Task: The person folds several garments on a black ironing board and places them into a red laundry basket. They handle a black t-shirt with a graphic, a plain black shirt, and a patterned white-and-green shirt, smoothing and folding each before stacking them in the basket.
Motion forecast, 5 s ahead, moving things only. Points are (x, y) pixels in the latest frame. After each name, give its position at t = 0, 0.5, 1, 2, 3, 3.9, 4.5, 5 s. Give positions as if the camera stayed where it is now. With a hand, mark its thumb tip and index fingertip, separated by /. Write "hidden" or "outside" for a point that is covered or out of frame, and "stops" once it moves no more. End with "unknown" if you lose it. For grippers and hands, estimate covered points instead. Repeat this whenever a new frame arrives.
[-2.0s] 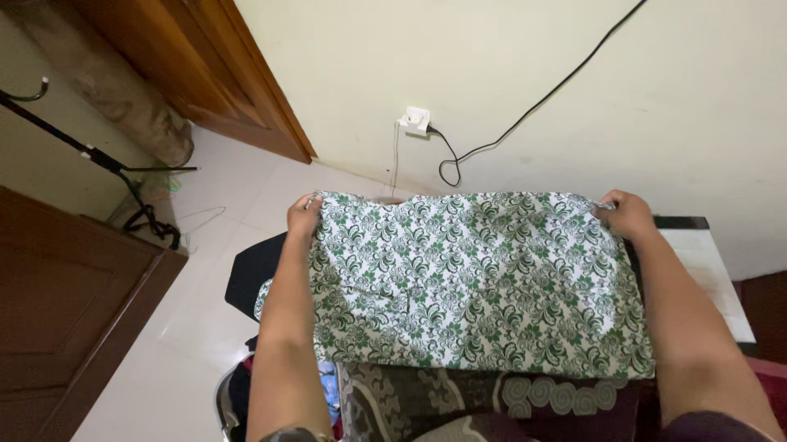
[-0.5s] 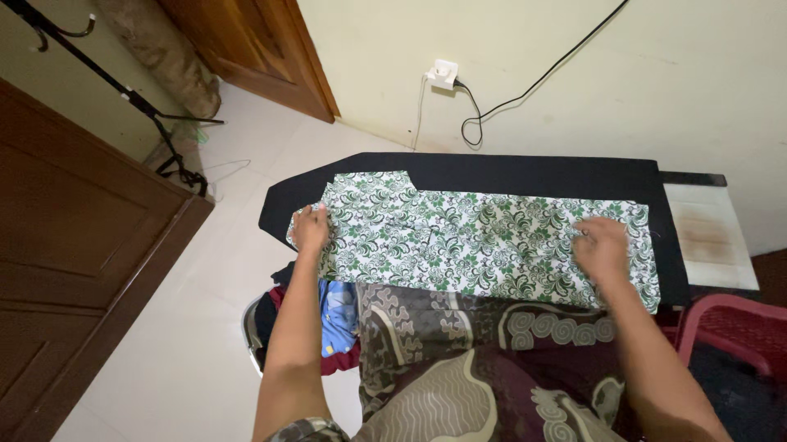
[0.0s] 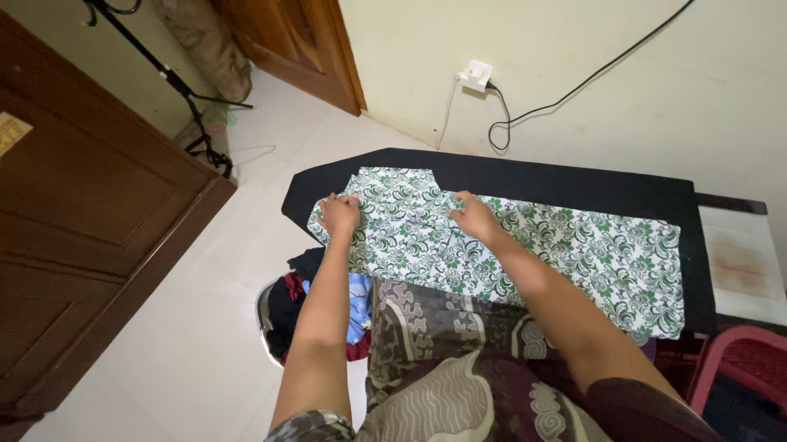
white-and-green patterned shirt: (507, 254) (501, 251) (501, 249) (493, 247) stops
left hand: (356, 195)/(352, 198) (346, 213)/(343, 209) (344, 220)/(334, 206) (429, 221)/(410, 198) (465, 252)/(468, 249) (524, 251)/(516, 221) (519, 279)/(512, 245) (503, 284)/(499, 251)
right hand: (450, 212)/(456, 195) (451, 226)/(441, 220) (444, 241)/(438, 235) (583, 243)/(604, 223) (649, 293)/(634, 271) (625, 238)/(643, 220) (537, 273)/(549, 248) (652, 274)/(690, 263)

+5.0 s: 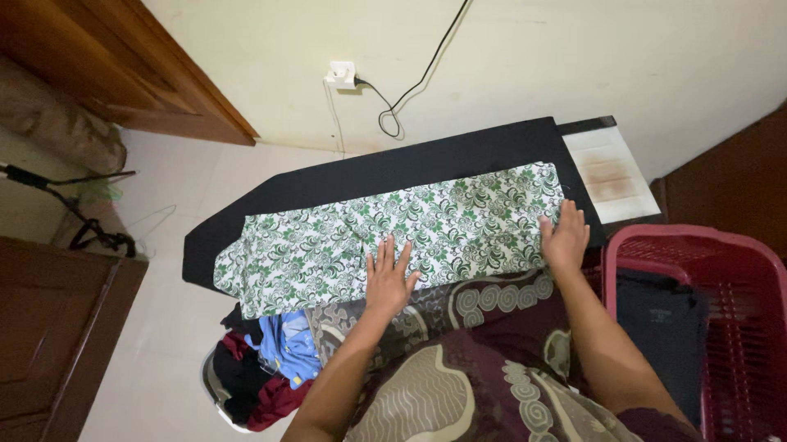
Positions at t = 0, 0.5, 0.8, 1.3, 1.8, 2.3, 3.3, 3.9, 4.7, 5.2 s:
white-and-green patterned shirt: (400, 239) (404, 239) (411, 241) (409, 241) (377, 243) (352, 245) (327, 249) (336, 247) (420, 229) (416, 228)
left hand: (420, 271)/(408, 241) (428, 267)/(420, 243) (448, 258)/(443, 234) (455, 259)/(449, 237) (433, 231)/(438, 216) (386, 232)/(390, 233) (260, 246)/(258, 241) (278, 253)/(271, 248) (367, 221)/(362, 211) (366, 237)/(337, 213)
right hand: (541, 218)/(566, 198) (537, 216)/(560, 210) (541, 218)/(553, 215) (533, 219)/(549, 209) (489, 202)/(491, 199) (394, 267)/(388, 239) (402, 240)/(403, 222) (399, 239)/(398, 232) (481, 226)/(488, 198) (460, 232)/(465, 205)

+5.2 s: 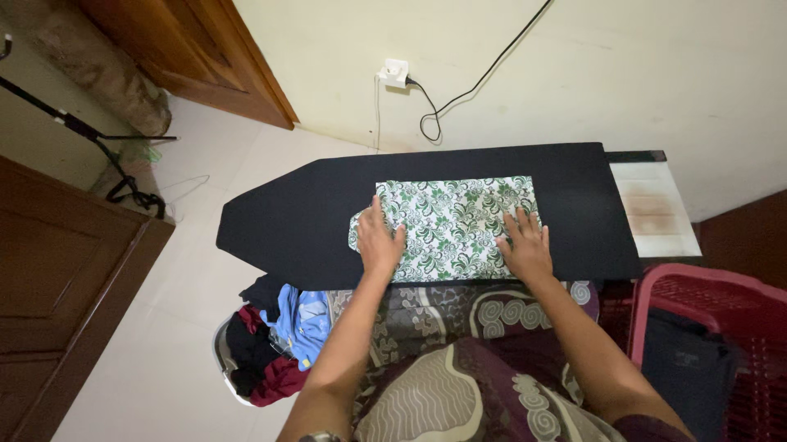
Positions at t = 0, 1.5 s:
left hand: (405, 229)/(380, 202) (440, 211)/(416, 192)
right hand: (498, 239)/(507, 213) (511, 210)/(519, 192)

